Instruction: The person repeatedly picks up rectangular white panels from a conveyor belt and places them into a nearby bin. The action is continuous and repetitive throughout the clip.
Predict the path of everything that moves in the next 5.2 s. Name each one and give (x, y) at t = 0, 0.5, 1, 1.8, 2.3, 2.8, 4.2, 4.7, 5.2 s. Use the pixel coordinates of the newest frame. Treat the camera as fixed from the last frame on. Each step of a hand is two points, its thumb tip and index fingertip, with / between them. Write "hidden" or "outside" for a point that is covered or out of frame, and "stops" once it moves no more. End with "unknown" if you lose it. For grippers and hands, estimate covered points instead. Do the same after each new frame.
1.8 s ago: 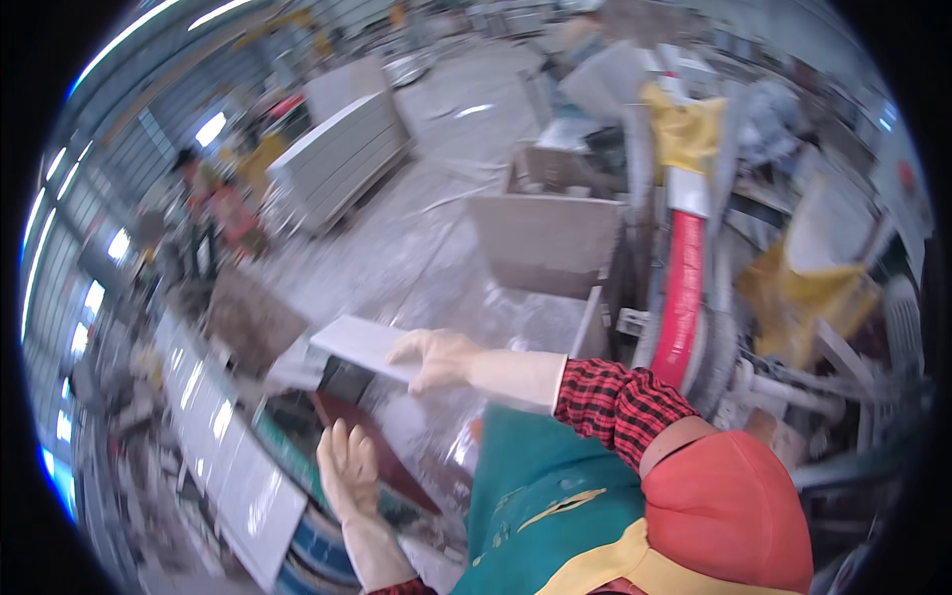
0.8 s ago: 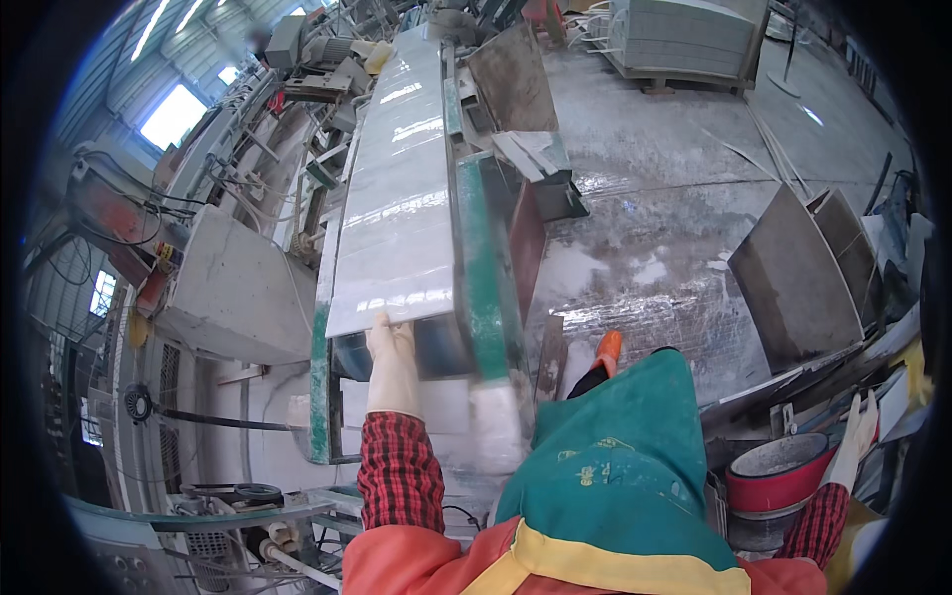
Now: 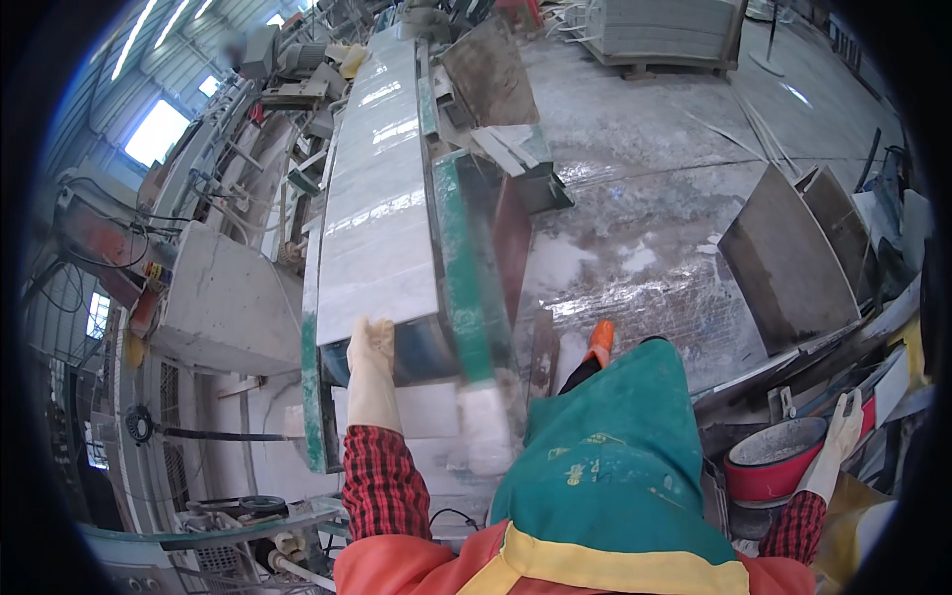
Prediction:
white rectangular stone panel: (378, 306) (375, 313) (379, 273) stops
white rectangular stone panel: (892, 387) (892, 387) (892, 387) (892, 387) (892, 387) (892, 387) (879, 408) (878, 404) (852, 430)
left hand: (361, 319)/(374, 325) (395, 317)/(369, 304) (470, 265)/(453, 238) (487, 279)/(479, 256) stops
right hand: (847, 396)/(860, 390) (869, 407)/(883, 407) (861, 415)/(870, 416) (853, 419)/(866, 418) (850, 422)/(863, 421) (845, 419)/(858, 420) (845, 411)/(849, 418) (846, 412)/(856, 424) (818, 443)/(835, 446)

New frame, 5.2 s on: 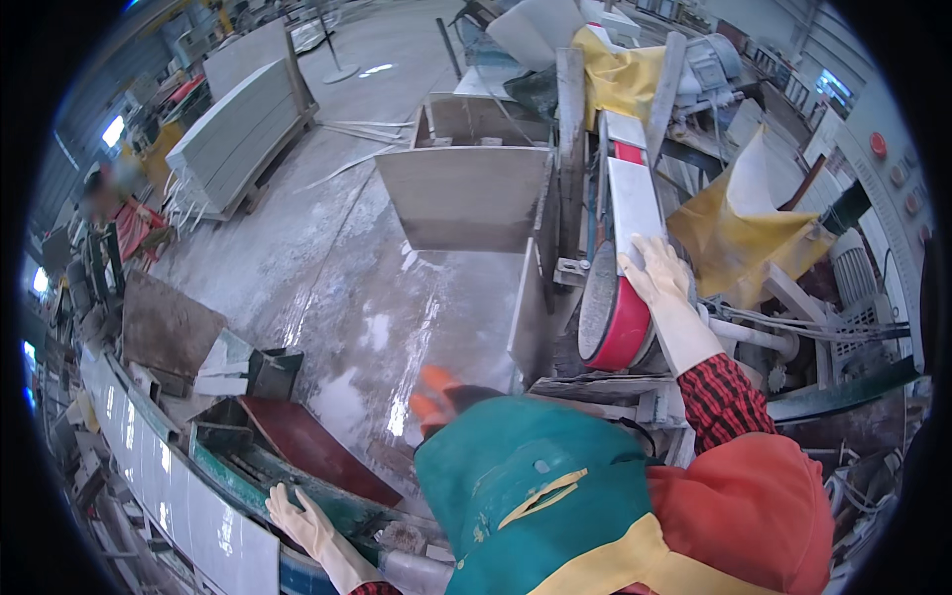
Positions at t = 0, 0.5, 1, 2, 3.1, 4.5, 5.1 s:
white rectangular stone panel: (637, 211) (633, 223) (636, 252) (638, 230) (273, 571) (282, 580) (277, 588)
left hand: (298, 494)/(279, 487) (296, 497)/(278, 489) (299, 506)/(280, 496) (303, 492)/(285, 485) (289, 568)/(278, 561) (290, 587)/(300, 586) (275, 588)/(292, 594)
right hand: (623, 261)/(639, 239) (612, 209)/(626, 192) (615, 174)/(631, 160) (626, 271)/(653, 232) (304, 551)/(256, 555) (560, 210)/(552, 189) (609, 176)/(614, 157)

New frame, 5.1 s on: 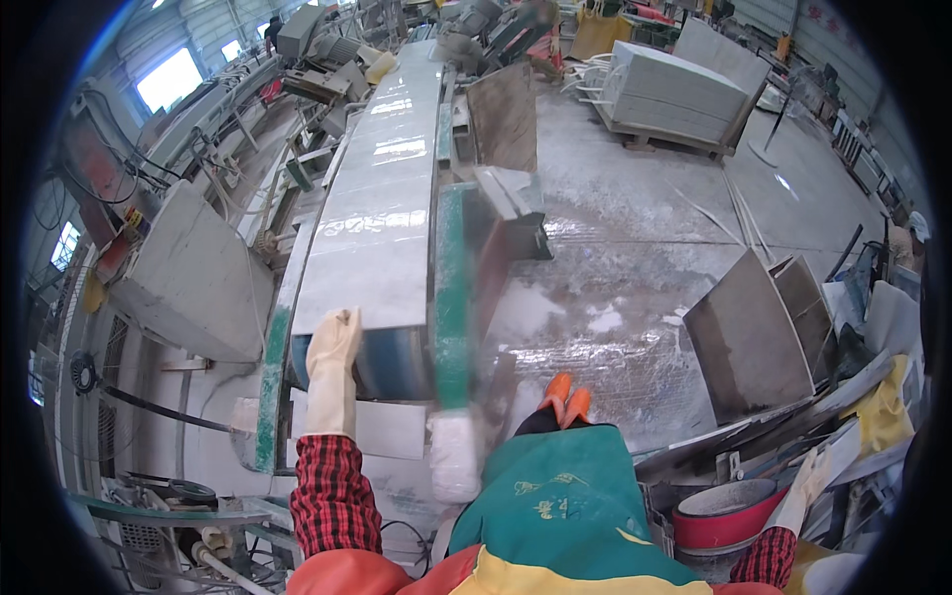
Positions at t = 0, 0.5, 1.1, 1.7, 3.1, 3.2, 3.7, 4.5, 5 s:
white rectangular stone panel: (361, 308) (362, 289) stops
white rectangular stone panel: (840, 451) (840, 451) (840, 451) (840, 451) (825, 461) (828, 466) (810, 479) (795, 339) (401, 317)
left hand: (363, 306)/(357, 323) (489, 313)/(488, 286) (486, 317)/(486, 293) (485, 317)/(484, 299) (485, 317)/(482, 300) (488, 316)/(486, 300) (486, 315)/(483, 303) (530, 298)/(528, 283) (405, 329)/(406, 315)
right hand: (816, 455)/(830, 451) (812, 474)/(822, 475) (813, 468)/(823, 471) (811, 466)/(818, 472) (798, 469)/(811, 480) (796, 473)/(813, 476) (792, 486)/(801, 488) (779, 386)/(796, 355) (476, 361)/(450, 323)

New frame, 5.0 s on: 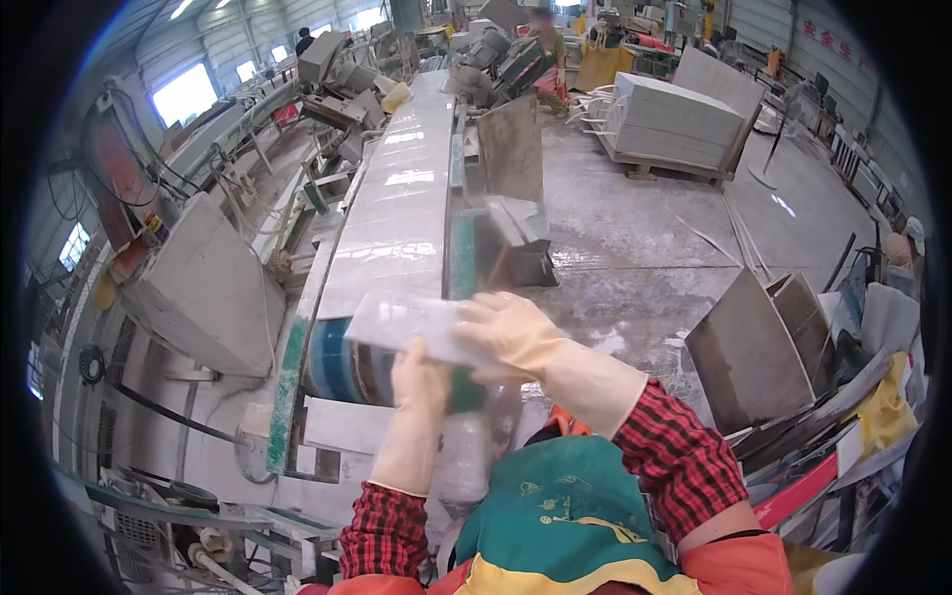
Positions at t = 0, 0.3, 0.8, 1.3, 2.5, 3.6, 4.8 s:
white rectangular stone panel: (416, 326) (367, 352) (374, 336) (373, 337) (375, 332) (376, 314) (376, 314)
left hand: (418, 341)/(418, 329) (359, 363)/(357, 355) (367, 344)/(361, 342) (373, 341)/(373, 358) (351, 346)/(358, 357) (495, 334)/(491, 309) (494, 331)/(491, 313)
right hand: (485, 367)/(462, 331) (614, 345)/(613, 312) (816, 462)/(831, 454) (801, 473)/(815, 465) (804, 466)/(821, 460) (823, 459)/(829, 462) (816, 465)/(825, 467)

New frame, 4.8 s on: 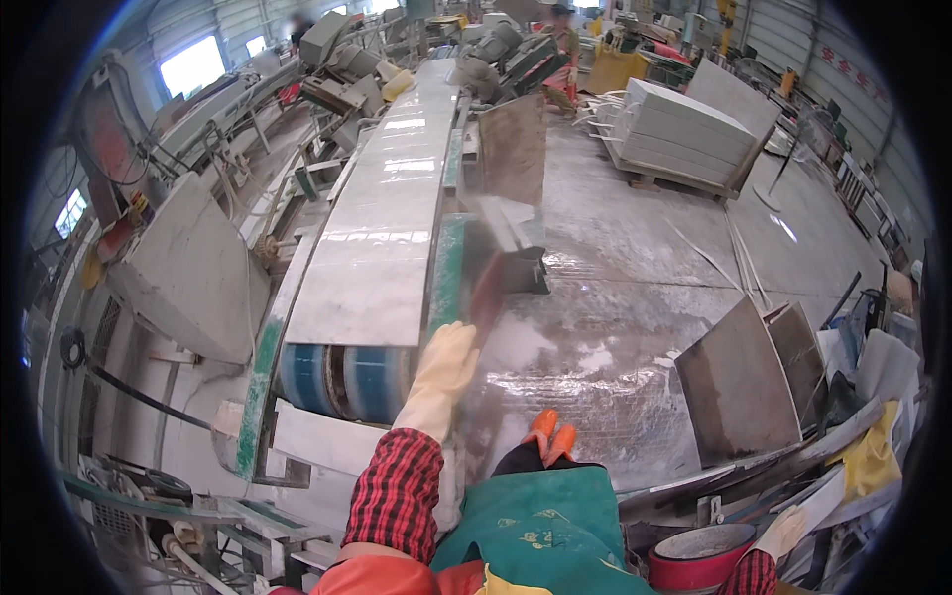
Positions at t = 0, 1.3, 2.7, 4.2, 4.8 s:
white rectangular stone panel: (818, 503) hidden hidden (742, 373) (361, 352)
left hand: (475, 351)/(474, 332) (481, 351)/(474, 339) (484, 352)/(476, 342) (510, 348)/(517, 332) (347, 362)/(339, 353)
right hand: (795, 508)/(805, 511) (772, 517)/(776, 519) (752, 523)/(779, 512) (734, 436)/(747, 396) (491, 397)/(478, 356)

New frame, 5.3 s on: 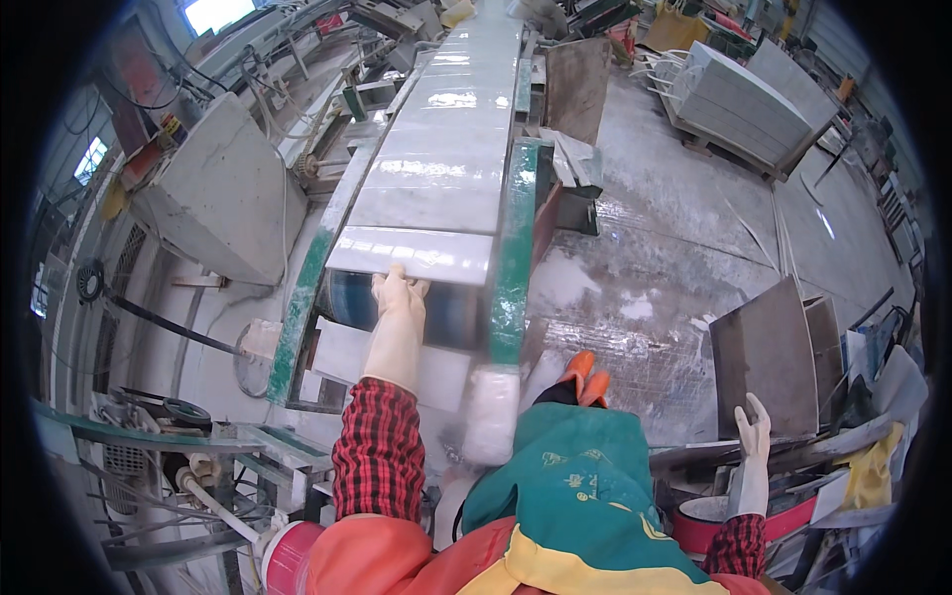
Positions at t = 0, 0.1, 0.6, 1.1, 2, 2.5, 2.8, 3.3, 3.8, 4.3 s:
white rectangular stone panel: (411, 254) (410, 253) (410, 250) (410, 247) (412, 244) (409, 239) (410, 237) (417, 236) (425, 232) hidden
left hand: (399, 261)/(388, 257) (399, 260)/(386, 255) (399, 257)/(387, 253) (398, 255)/(387, 252) (398, 251)/(386, 246) (394, 246)/(385, 243) (395, 245)/(389, 243) (398, 249)/(389, 261) (513, 264)/(513, 241) (539, 291)/(541, 265)
right hand: (738, 409)/(749, 394) (733, 417)/(744, 401) (715, 411)/(724, 390) (707, 423)/(717, 406) (720, 422)/(730, 406) (722, 428)/(732, 410) (722, 436)/(732, 419) (729, 451)/(739, 437) (794, 473)/(808, 469) (793, 489)/(801, 497)

